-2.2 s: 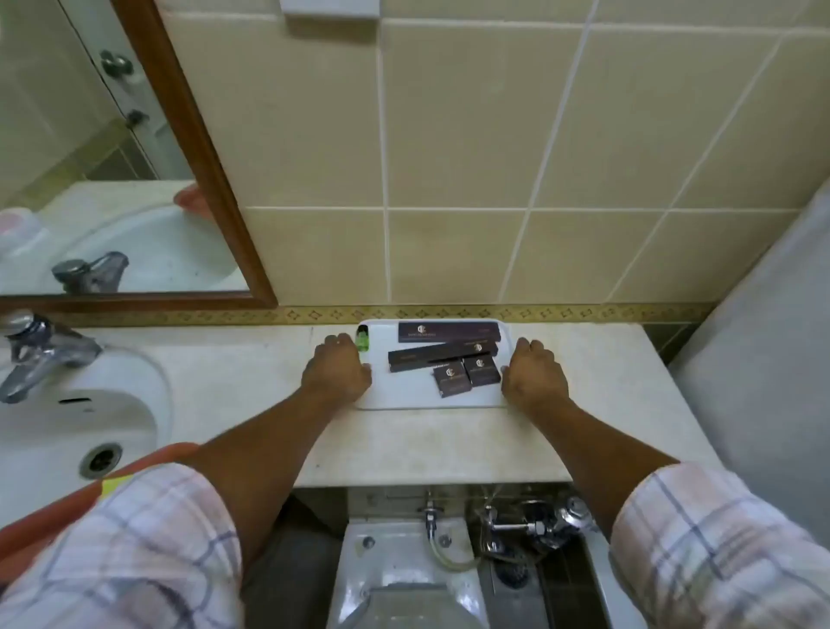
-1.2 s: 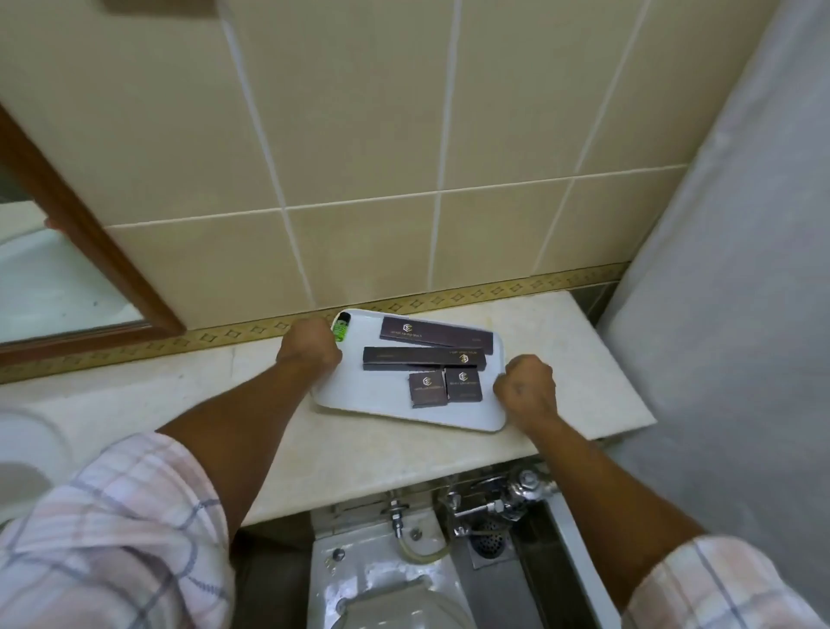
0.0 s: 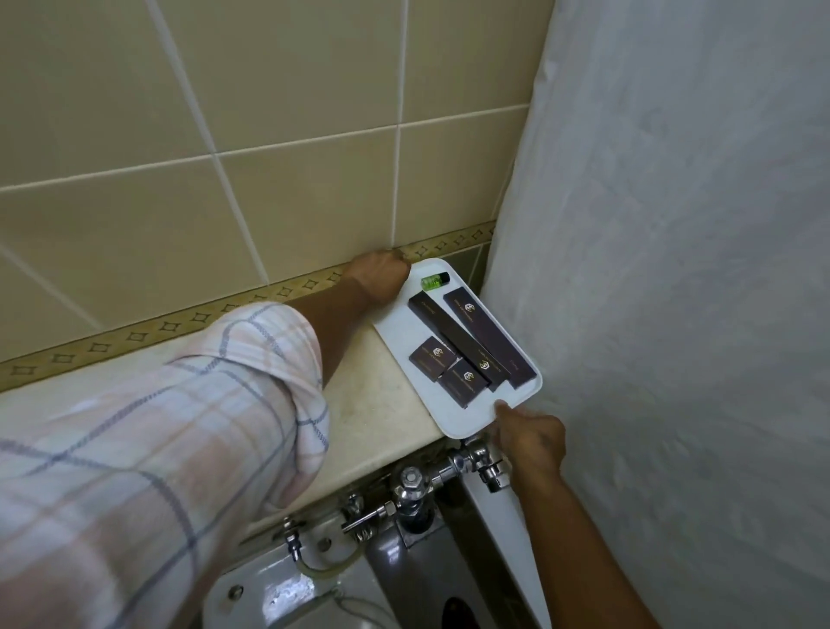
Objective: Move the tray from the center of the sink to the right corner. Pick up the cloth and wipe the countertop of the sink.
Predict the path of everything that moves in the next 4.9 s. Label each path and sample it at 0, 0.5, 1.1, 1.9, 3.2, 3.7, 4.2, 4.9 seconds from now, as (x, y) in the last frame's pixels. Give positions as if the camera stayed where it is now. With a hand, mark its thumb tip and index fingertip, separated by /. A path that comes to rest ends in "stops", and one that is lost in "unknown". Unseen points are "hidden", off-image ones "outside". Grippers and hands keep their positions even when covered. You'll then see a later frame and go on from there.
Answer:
white tray with toiletries: (455, 348) (437, 334) stops
yellow cleaning cloth: hidden hidden outside outside (30, 494) (21, 451) (154, 401) (314, 345)
left hand: (388, 274)/(396, 268) (72, 415)/(25, 344) outside outside outside outside outside outside
right hand: (497, 404)/(502, 413) (149, 373)/(203, 302) outside outside outside outside (117, 400)/(125, 368) (289, 337)/(293, 313)

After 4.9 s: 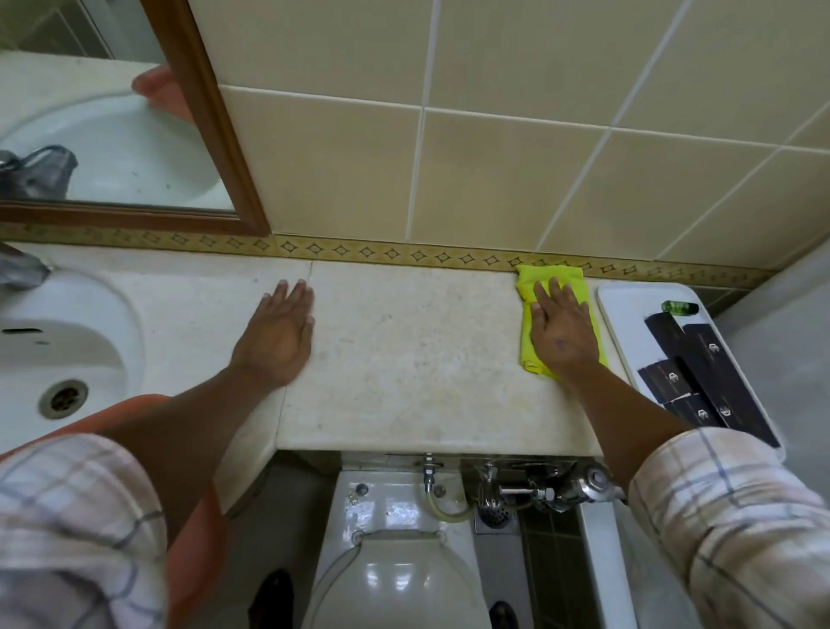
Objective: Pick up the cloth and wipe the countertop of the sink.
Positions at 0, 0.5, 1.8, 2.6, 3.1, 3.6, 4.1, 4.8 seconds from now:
yellow cleaning cloth: (559, 322) (558, 324) (414, 396) (377, 339) (504, 371) (501, 362) (281, 317) (281, 315)
left hand: (310, 315)/(307, 286) (313, 317)/(309, 287) (310, 318)/(306, 289) (307, 319)/(308, 290) (314, 314)/(308, 288) (484, 324)/(486, 305) (247, 288)/(250, 265) (626, 286)/(626, 285)
right hand: (538, 305)/(540, 285) (543, 313)/(548, 302) (375, 385)/(389, 344) (342, 346)/(352, 302) (466, 362)/(483, 328) (494, 399)/(487, 375) (276, 351)/(269, 335) (748, 452)/(773, 468)

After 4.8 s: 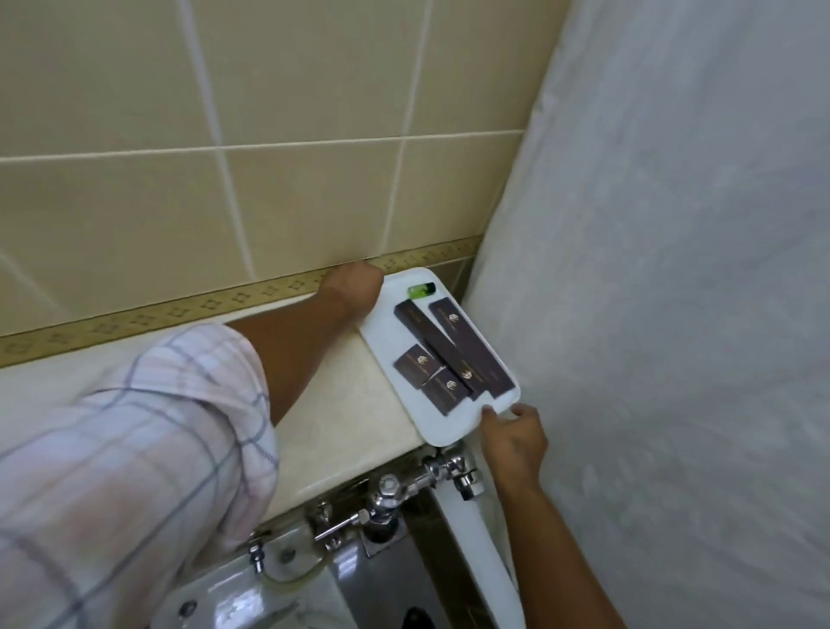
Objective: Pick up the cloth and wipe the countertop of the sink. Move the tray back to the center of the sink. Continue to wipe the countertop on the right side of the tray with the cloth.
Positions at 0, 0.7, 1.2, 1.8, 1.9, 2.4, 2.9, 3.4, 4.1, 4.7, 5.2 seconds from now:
white tray with toiletries: (437, 355) (330, 372) (146, 398) stops
yellow cleaning cloth: outside outside outside outside outside (114, 472) (367, 410) (349, 365) (423, 355) (357, 339) (402, 361)
left hand: (358, 288)/(364, 286) (191, 367)/(177, 365) outside outside outside (87, 413)/(114, 385) (308, 386)/(320, 345) (282, 479)/(311, 440) (284, 477)/(311, 436) (285, 482)/(312, 439) (284, 474)/(314, 437)
right hand: (486, 406)/(510, 409) (435, 373)/(441, 347) (268, 352)/(261, 356) outside outside (121, 592)/(105, 566) (383, 461)/(369, 414) (304, 358)/(312, 326) (399, 347)/(399, 326) (331, 329)/(330, 307) (375, 353)/(374, 331)

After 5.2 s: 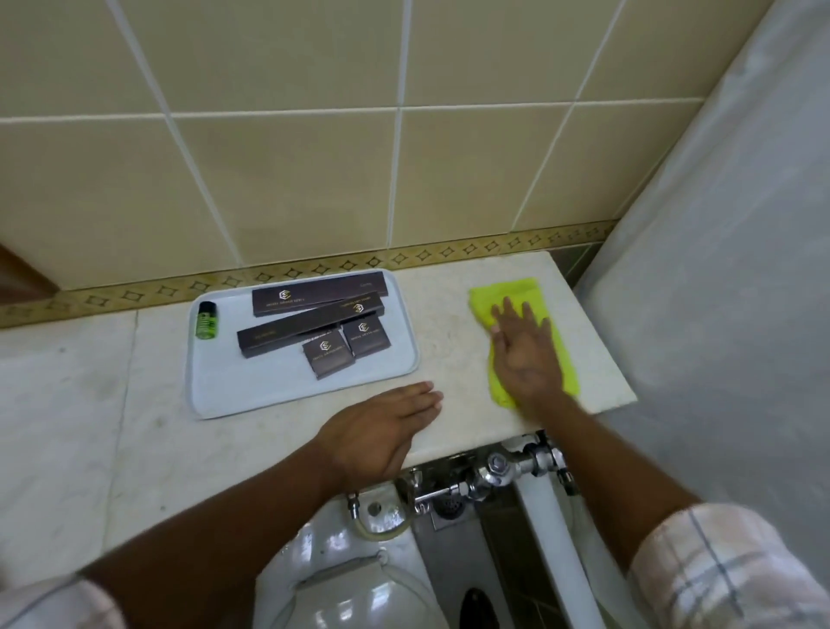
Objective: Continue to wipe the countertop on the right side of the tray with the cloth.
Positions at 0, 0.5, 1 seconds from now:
yellow cleaning cloth: (523, 342) (498, 390) (499, 394)
left hand: (410, 432)/(439, 402) (504, 357)/(496, 311) (494, 359)/(470, 330)
right hand: (497, 330)/(495, 309) (510, 417)/(549, 426) (510, 439)/(513, 422)

